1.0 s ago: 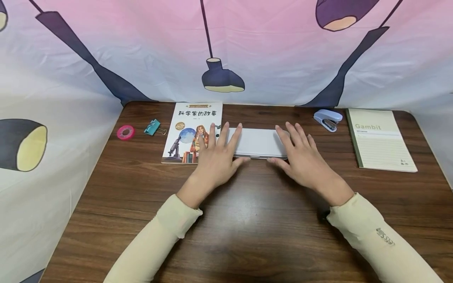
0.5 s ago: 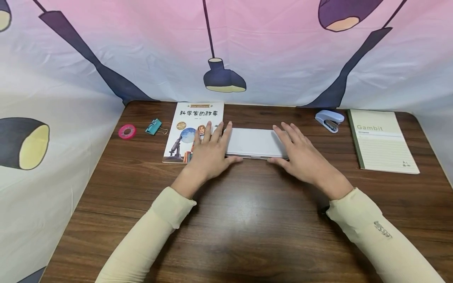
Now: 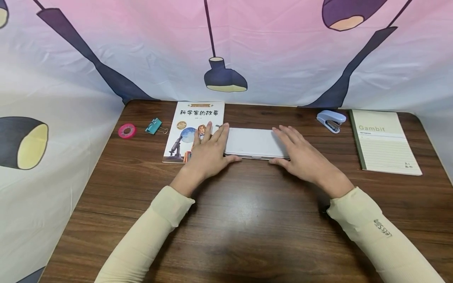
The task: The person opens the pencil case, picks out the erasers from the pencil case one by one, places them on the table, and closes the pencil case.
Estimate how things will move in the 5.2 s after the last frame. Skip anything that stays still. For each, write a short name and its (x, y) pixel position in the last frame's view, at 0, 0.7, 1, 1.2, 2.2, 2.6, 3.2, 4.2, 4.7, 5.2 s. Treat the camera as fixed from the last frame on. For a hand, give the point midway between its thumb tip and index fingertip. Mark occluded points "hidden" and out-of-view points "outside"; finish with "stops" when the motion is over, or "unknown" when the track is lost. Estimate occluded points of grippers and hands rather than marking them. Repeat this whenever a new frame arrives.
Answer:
white pencil case: (257, 143) (257, 143) (257, 143) (257, 143) (257, 143) (257, 142) (258, 136) (258, 132) stops
right hand: (267, 144) (268, 147) (268, 147) (268, 144) (273, 136) (276, 125) (284, 110) stops

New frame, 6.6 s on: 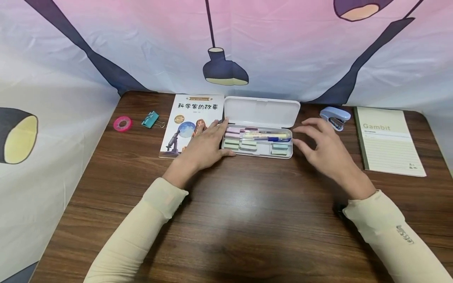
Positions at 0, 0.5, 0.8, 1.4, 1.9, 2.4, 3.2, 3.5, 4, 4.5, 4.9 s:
light blue eraser: (280, 146) (280, 146) (280, 146) (279, 147) (279, 146) (280, 146) (304, 145) (311, 148) stops
right hand: (289, 136) (280, 146) (279, 146) (279, 146) (279, 147) (279, 146) (303, 145) (309, 148) stops

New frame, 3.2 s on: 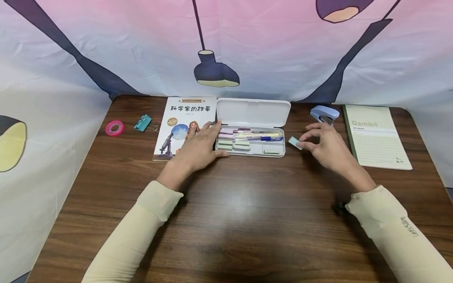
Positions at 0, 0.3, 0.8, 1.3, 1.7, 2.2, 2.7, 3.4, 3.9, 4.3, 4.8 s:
right hand: (294, 144) (301, 146) (300, 143) (296, 143) (300, 144) (299, 145) (293, 143) (270, 152) stops

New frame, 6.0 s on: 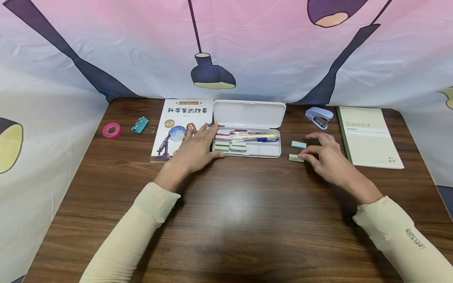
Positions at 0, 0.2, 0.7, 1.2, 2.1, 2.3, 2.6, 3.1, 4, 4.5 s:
off-white eraser: (238, 148) (238, 148) (238, 148) (238, 148) (238, 148) (238, 148) (238, 148) (238, 148) (239, 148) (251, 148)
right hand: (296, 156) (297, 157) (294, 157) (294, 157) (262, 144) (251, 145) (242, 148) (239, 150) (236, 149) (254, 147)

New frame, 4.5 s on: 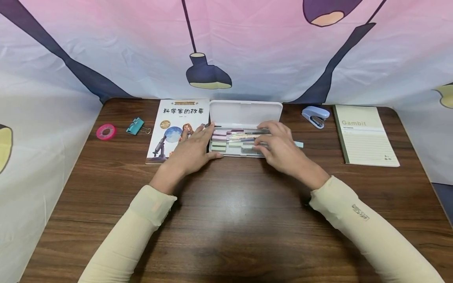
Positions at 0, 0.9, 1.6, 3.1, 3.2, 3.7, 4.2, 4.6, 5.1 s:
off-white eraser: (248, 149) (313, 150) stops
pale green eraser: (235, 145) (235, 145) (235, 145) (235, 145) (235, 145) (234, 145) (235, 144) (236, 146) (263, 149)
right hand: (251, 148) (317, 149) (317, 146) (237, 147) (237, 147) (235, 147) (234, 147) (235, 146) (266, 151)

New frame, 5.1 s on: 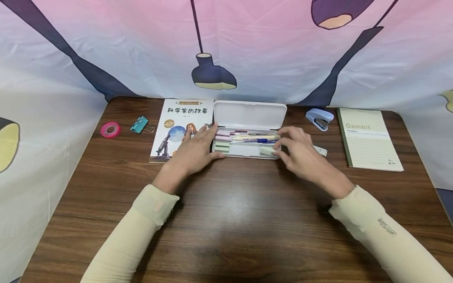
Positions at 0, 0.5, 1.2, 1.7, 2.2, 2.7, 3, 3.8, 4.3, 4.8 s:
pale green eraser: (267, 150) (310, 162) (316, 164) (317, 163) (317, 163) (317, 163) (317, 163) (317, 163) (317, 163) hidden
pale green eraser: (222, 149) (222, 149) (222, 149) (222, 149) (222, 149) (222, 149) (222, 149) (221, 148) (225, 146) (276, 159)
right hand: (269, 152) (313, 164) (319, 164) (315, 156) (271, 140) (226, 145) (219, 149) (218, 150) (225, 148) (275, 158)

